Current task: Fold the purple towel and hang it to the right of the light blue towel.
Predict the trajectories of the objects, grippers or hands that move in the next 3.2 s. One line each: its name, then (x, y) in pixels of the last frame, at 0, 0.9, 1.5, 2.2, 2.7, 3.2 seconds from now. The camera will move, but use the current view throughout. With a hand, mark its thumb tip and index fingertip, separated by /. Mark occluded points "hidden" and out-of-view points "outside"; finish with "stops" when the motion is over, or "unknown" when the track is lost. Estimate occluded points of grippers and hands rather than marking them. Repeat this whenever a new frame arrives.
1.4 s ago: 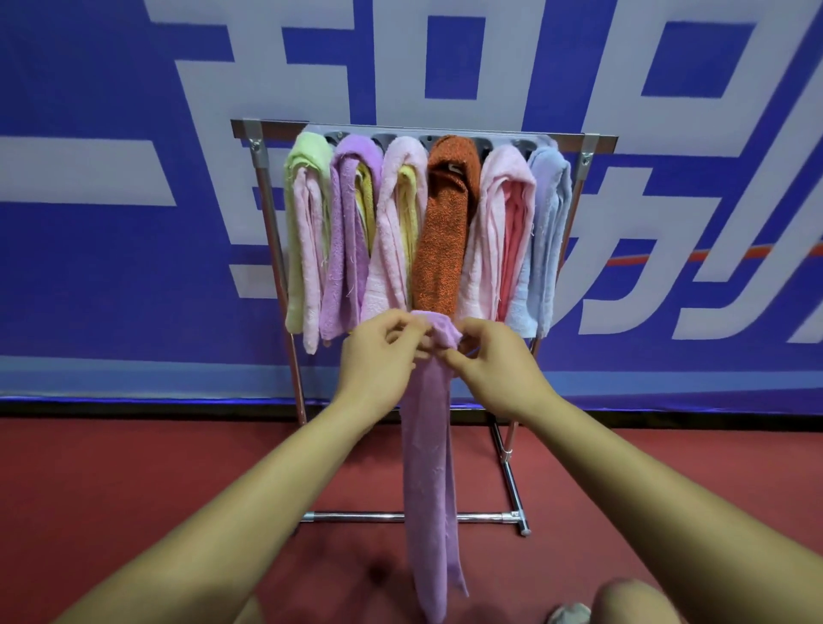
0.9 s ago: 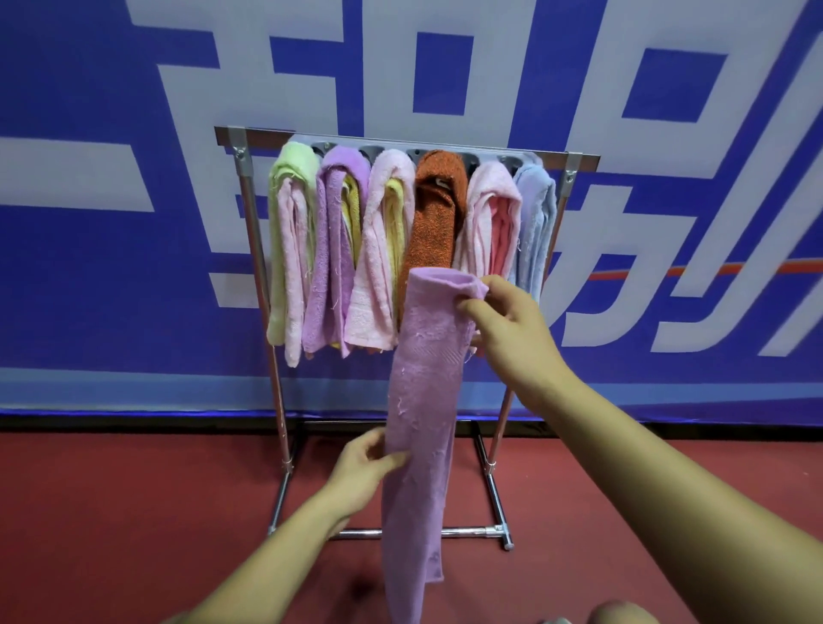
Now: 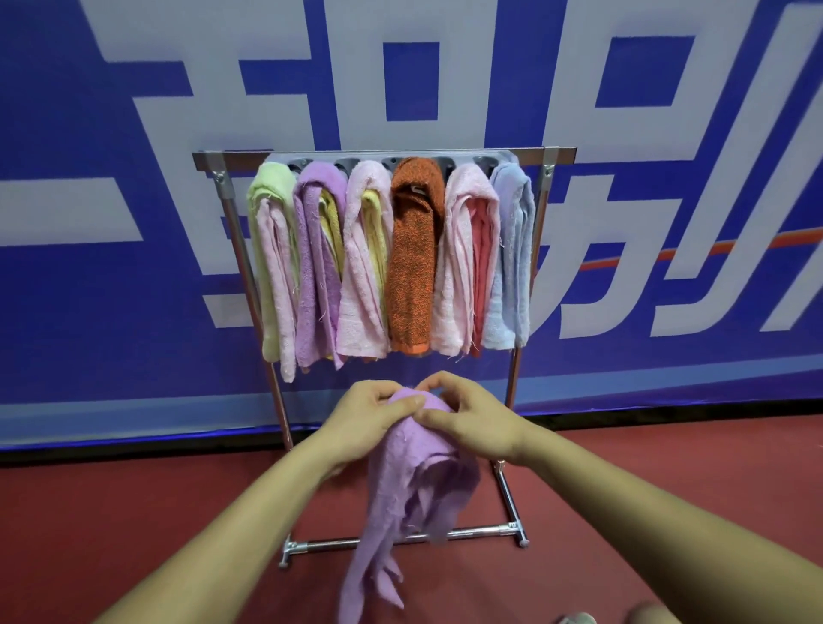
purple towel: (411, 476) (419, 459) (495, 399) (522, 242) (505, 265) (507, 277)
left hand: (424, 396)/(423, 409) (427, 387)/(436, 388) (475, 356)/(482, 345) (496, 143)/(503, 146) (496, 180)/(491, 181) (507, 157)/(509, 163)
right hand: (417, 412)/(416, 399) (485, 421)/(476, 412) (504, 330)/(505, 332) (541, 126)/(541, 129) (528, 158)/(526, 163) (500, 194)/(522, 156)

